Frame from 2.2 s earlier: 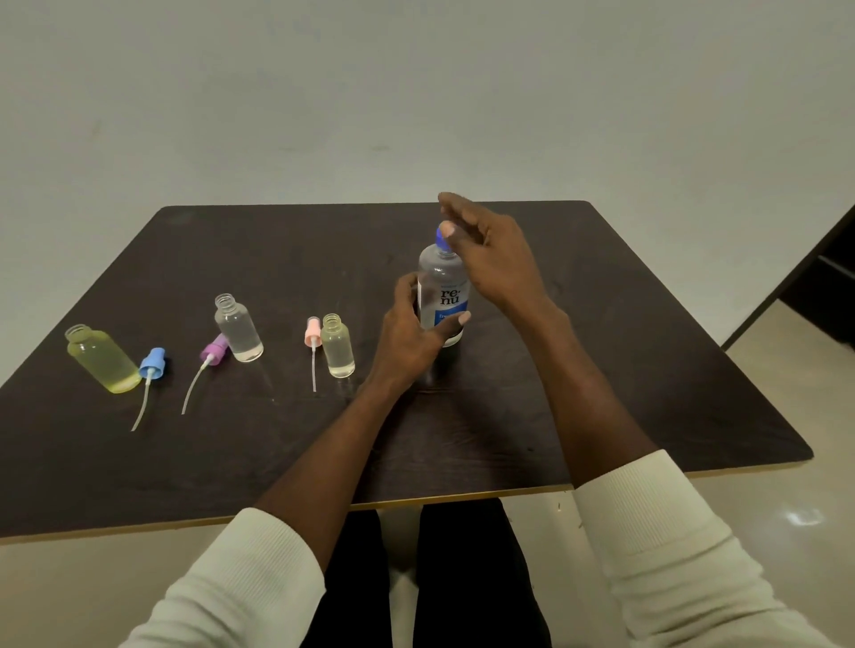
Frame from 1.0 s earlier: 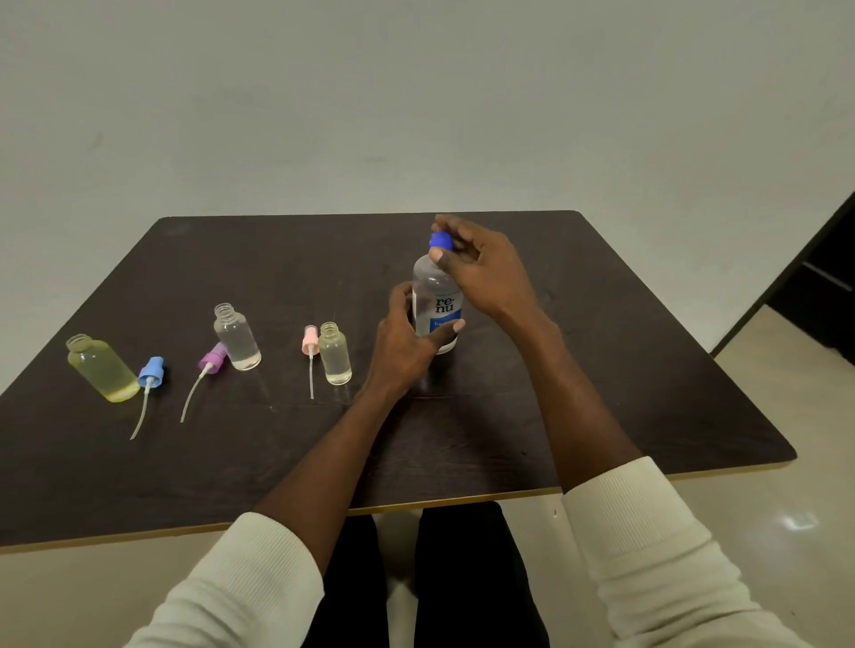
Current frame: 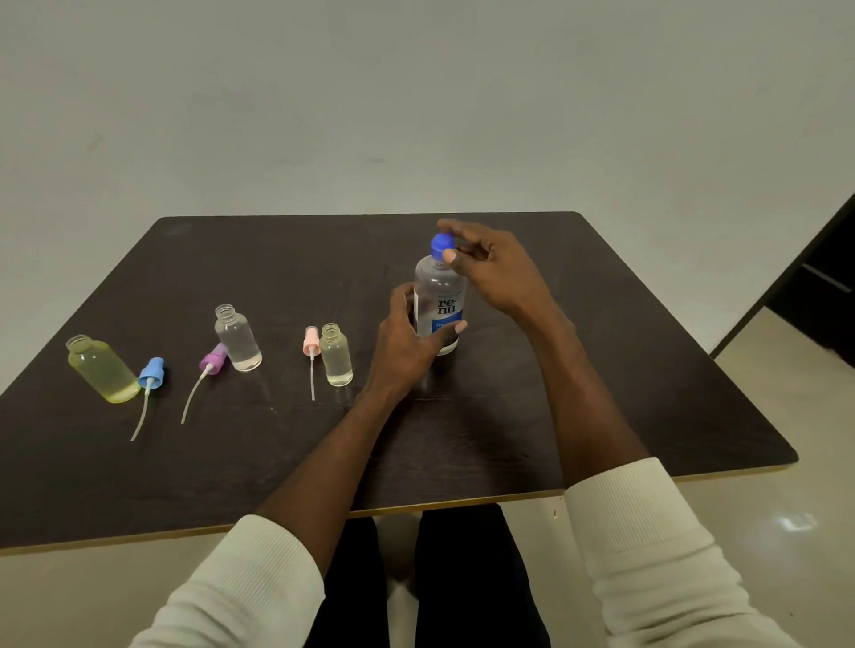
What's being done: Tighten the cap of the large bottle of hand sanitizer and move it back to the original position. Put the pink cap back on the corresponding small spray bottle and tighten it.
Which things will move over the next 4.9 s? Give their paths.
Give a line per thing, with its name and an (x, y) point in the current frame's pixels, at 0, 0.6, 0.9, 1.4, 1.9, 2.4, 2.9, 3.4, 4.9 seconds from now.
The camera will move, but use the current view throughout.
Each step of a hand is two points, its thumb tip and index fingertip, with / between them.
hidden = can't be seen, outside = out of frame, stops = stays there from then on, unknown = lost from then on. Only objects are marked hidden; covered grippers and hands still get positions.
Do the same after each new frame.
large clear bottle with blue label: (440, 303) (438, 302) (437, 303) (438, 303) (439, 301) (497, 298) (592, 310) stops
dark blue bottle cap: (442, 246) (441, 245) (440, 244) (441, 245) (442, 245) (504, 239) (615, 255) stops
pink spray cap: (311, 342) (311, 342) (311, 342) (311, 342) (311, 342) (311, 342) (311, 342) hidden (377, 253)
left hand: (463, 323)/(423, 286) (462, 322)/(420, 285) (462, 324)/(422, 287) (462, 324)/(422, 289) (402, 329)/(393, 291) (433, 335)/(437, 331) (443, 347)/(443, 347) (343, 338)/(351, 323) (340, 356)/(306, 324)
right hand: (442, 252)/(442, 222) (427, 259)/(449, 251) (432, 255)/(439, 242) (424, 259)/(448, 252) (436, 317)/(445, 276) (473, 323)/(500, 290) (561, 332)/(604, 306) (415, 336)/(442, 305) (378, 254)/(376, 255)

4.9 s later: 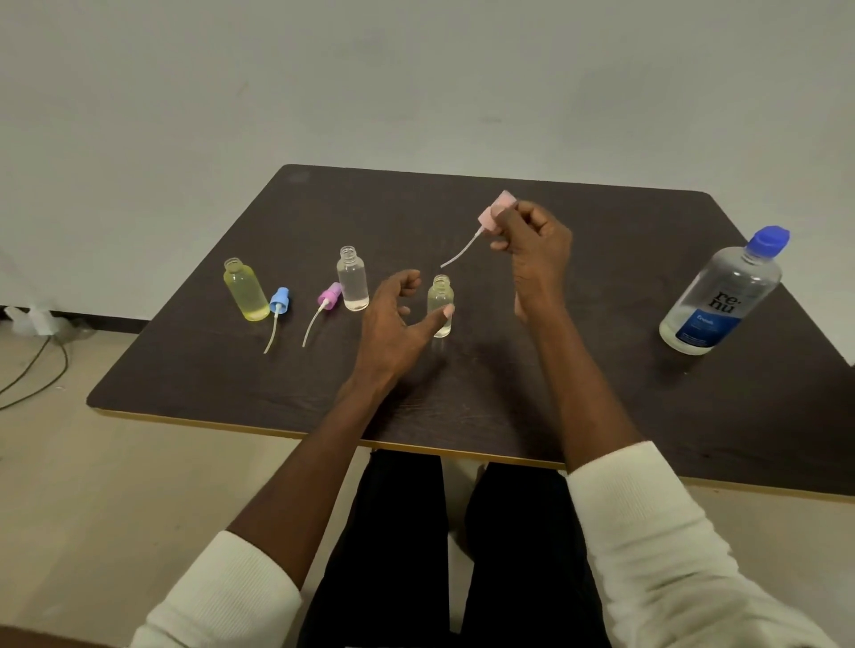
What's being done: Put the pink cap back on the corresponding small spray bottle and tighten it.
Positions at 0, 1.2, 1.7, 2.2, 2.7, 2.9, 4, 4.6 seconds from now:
pink spray cap: (497, 211) (441, 274) stops
left hand: (446, 308)/(417, 274) (450, 310)/(440, 286) (449, 309)/(438, 285) (449, 309)/(439, 291) (449, 308)/(439, 287) (448, 310)/(441, 290) (445, 311)/(437, 292) (449, 314)/(439, 304)
right hand: (498, 213)/(495, 214) (439, 281)/(440, 272) (434, 279)/(436, 273) (440, 284)/(440, 267) (445, 290)/(443, 273) (434, 285)/(451, 256) (429, 291)/(450, 281) (441, 285)/(440, 262)

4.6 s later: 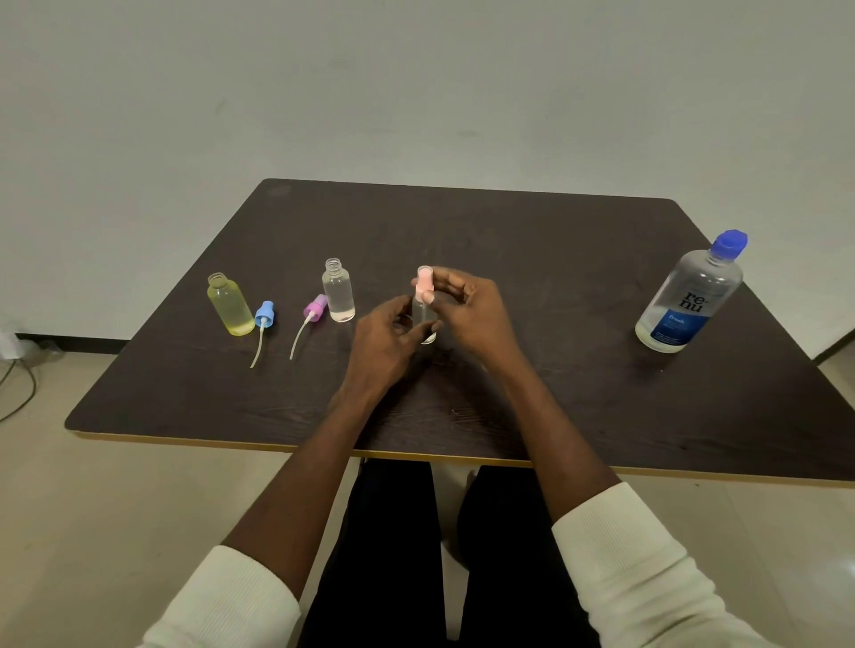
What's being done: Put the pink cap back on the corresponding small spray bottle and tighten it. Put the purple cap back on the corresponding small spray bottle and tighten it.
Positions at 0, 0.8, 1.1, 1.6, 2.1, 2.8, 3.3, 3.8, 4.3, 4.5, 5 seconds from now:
pink spray cap: (425, 282) (466, 257) (475, 252) stops
small pale-tinted spray bottle: (425, 318) (463, 291) (471, 285) stops
purple spray cap: (315, 309) (315, 309) (315, 309) (315, 309) (318, 301) (290, 221) (328, 212) (359, 262) stops
small clear spray bottle: (338, 291) (338, 291) (338, 291) (338, 291) (337, 288) (355, 296) (363, 299) stops
left hand: (434, 321)/(424, 313) (471, 305)/(462, 287) (482, 302)/(471, 282) (305, 308)/(293, 297) (322, 299)/(304, 317) (294, 226)/(293, 221) (331, 218)/(327, 205) (359, 270)/(357, 253) (361, 266)/(360, 255) (364, 264)/(355, 257) (352, 267)/(355, 265)
right hand: (426, 294)/(424, 271) (512, 296)/(509, 276) (523, 308)/(521, 289) (380, 292)/(371, 284) (327, 317)/(345, 286) (350, 308)/(352, 289) (358, 311)/(359, 288) stops

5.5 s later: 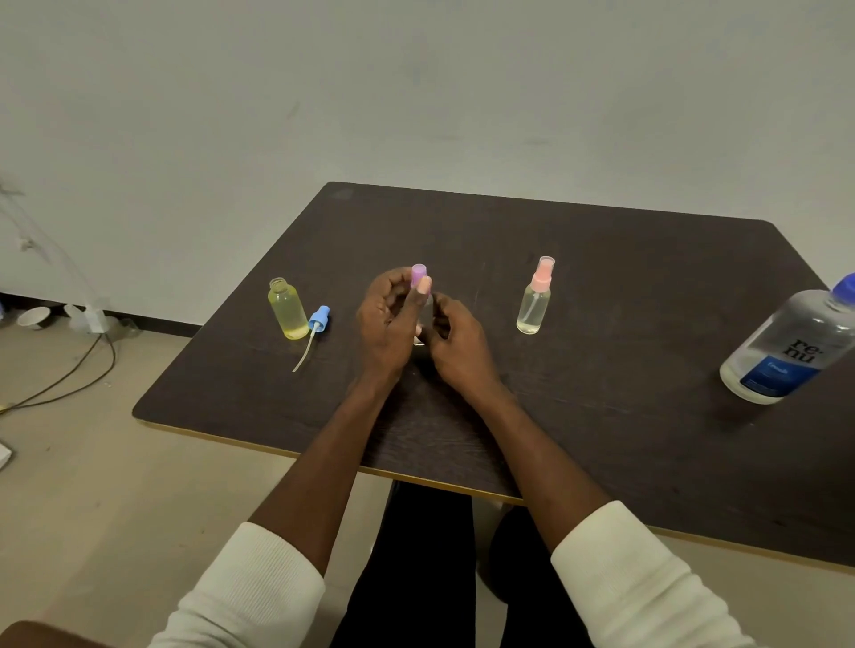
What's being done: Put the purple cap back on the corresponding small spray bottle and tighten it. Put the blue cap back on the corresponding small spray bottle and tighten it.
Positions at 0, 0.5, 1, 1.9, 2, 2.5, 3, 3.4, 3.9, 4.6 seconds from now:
purple spray cap: (418, 277) (418, 279) (460, 264) (471, 260) stops
small clear spray bottle: (423, 315) (423, 318) (458, 300) (468, 295) stops
light blue spray cap: (319, 318) (319, 318) (319, 318) (319, 318) (319, 318) (330, 329) (321, 243) (284, 235) (274, 273) (345, 285)
small yellow spray bottle: (287, 309) (287, 309) (287, 309) (287, 309) (287, 309) (287, 309) (287, 309) (288, 308) (286, 310) (355, 325)
left hand: (419, 279)/(419, 273) (426, 286)/(418, 276) (439, 289)/(407, 267) (237, 325)/(224, 313) (250, 334)/(240, 317) (257, 332)/(252, 320) (274, 329)/(239, 299) (294, 313)/(274, 295) (294, 309)/(278, 294) (361, 324)/(354, 310)
right hand: (415, 325)/(418, 299) (420, 326)/(419, 297) (449, 307)/(453, 301) (350, 334)/(329, 303) (343, 328)/(318, 294) (330, 336)/(330, 330) (322, 248)/(315, 242) (287, 243)/(277, 224) (279, 279)/(265, 263) (334, 297)/(358, 290)

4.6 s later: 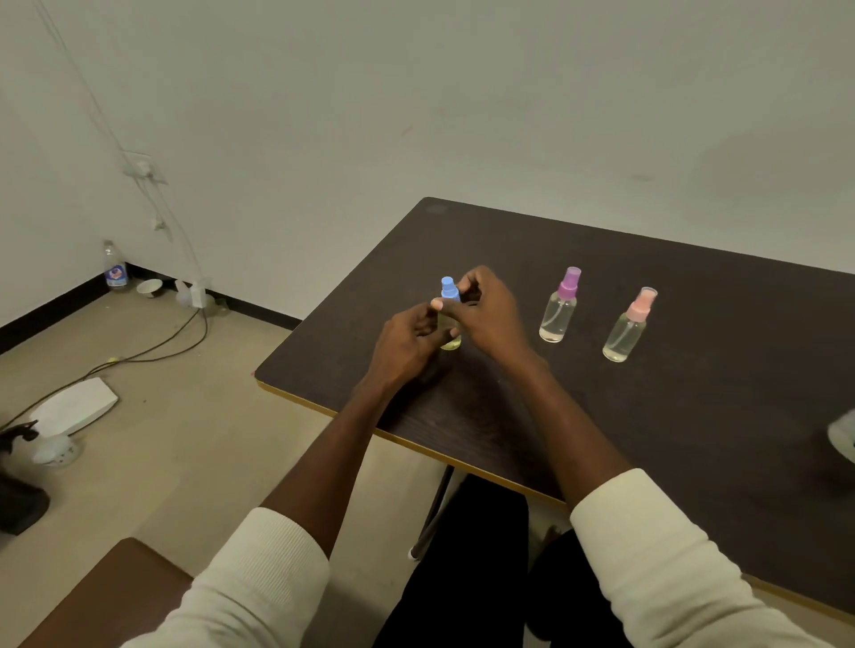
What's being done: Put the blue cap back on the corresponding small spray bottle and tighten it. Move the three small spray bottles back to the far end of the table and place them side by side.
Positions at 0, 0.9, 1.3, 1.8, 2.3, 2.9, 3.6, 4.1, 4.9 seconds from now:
large clear bottle with blue label: (844, 436) (844, 436) (844, 436) (844, 436) (844, 436) (844, 436) (844, 436) outside outside
light blue spray cap: (449, 290) (490, 289) stops
small yellow spray bottle: (449, 327) (484, 325) stops
left hand: (456, 327)/(450, 314) (496, 329)/(487, 308) (498, 330)/(487, 306) (497, 331)/(488, 306) (494, 332)/(488, 310) (489, 324)/(463, 306) (783, 391)/(779, 394) (794, 331)/(792, 336) (809, 305)/(802, 317)
right hand: (437, 300)/(459, 295) (481, 298)/(492, 274) (486, 296)/(492, 271) (485, 297)/(486, 289) (488, 296)/(486, 300) (506, 327)/(522, 311) (844, 424)/outside outside (839, 283)/outside

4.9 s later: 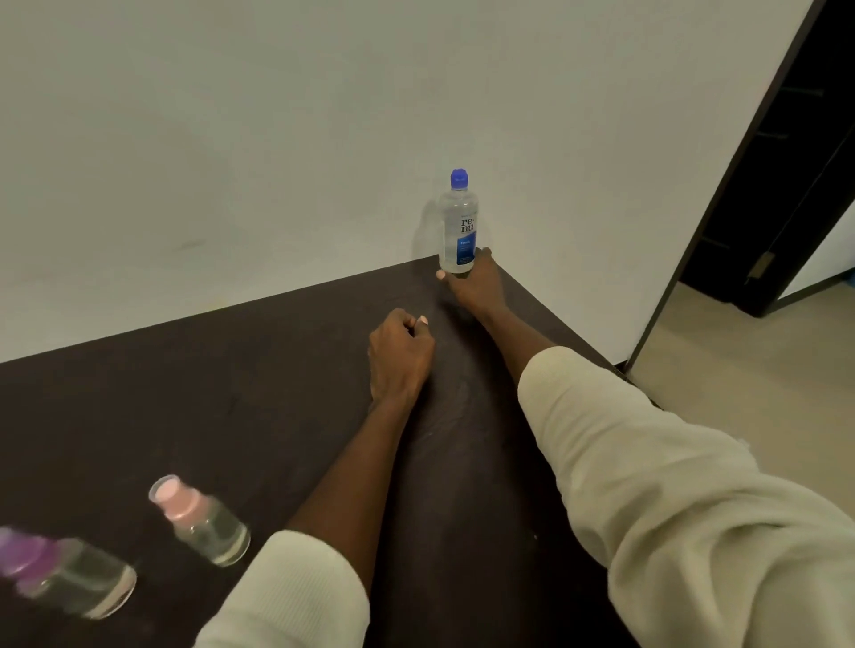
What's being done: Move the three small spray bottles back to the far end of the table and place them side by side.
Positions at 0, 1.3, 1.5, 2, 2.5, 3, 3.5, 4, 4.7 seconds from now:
pink spray cap: (176, 498) (145, 488) (171, 367) (188, 268) (182, 266) (169, 271) stops
small pale-tinted spray bottle: (214, 532) (188, 498) (195, 401) (203, 295) (199, 297) (191, 303) stops
purple spray cap: (24, 554) (64, 485) (93, 387) (141, 277) (149, 269) (131, 277) stops
small clear spray bottle: (83, 580) (87, 520) (123, 422) (161, 305) (169, 302) (161, 311) stops
light blue spray cap: outside outside outside outside outside outside outside (26, 408) (117, 280)
small yellow spray bottle: outside outside outside outside outside outside outside (79, 426) (144, 310)
left hand: (419, 319)/(419, 333) (95, 515)/(113, 524) (142, 418)/(125, 424) (177, 316)/(165, 313) (185, 326)/(159, 313) (130, 493)/(134, 492) outside (85, 436)/(83, 457) (148, 322)/(127, 314)
right hand: (436, 274)/(470, 256) (181, 497)/(204, 530) (188, 420)/(196, 406) (196, 313)/(203, 313) (195, 325)/(220, 303) (213, 452)/(216, 435) (165, 570)/(169, 548) (222, 410)/(224, 402) (221, 335)/(231, 329)

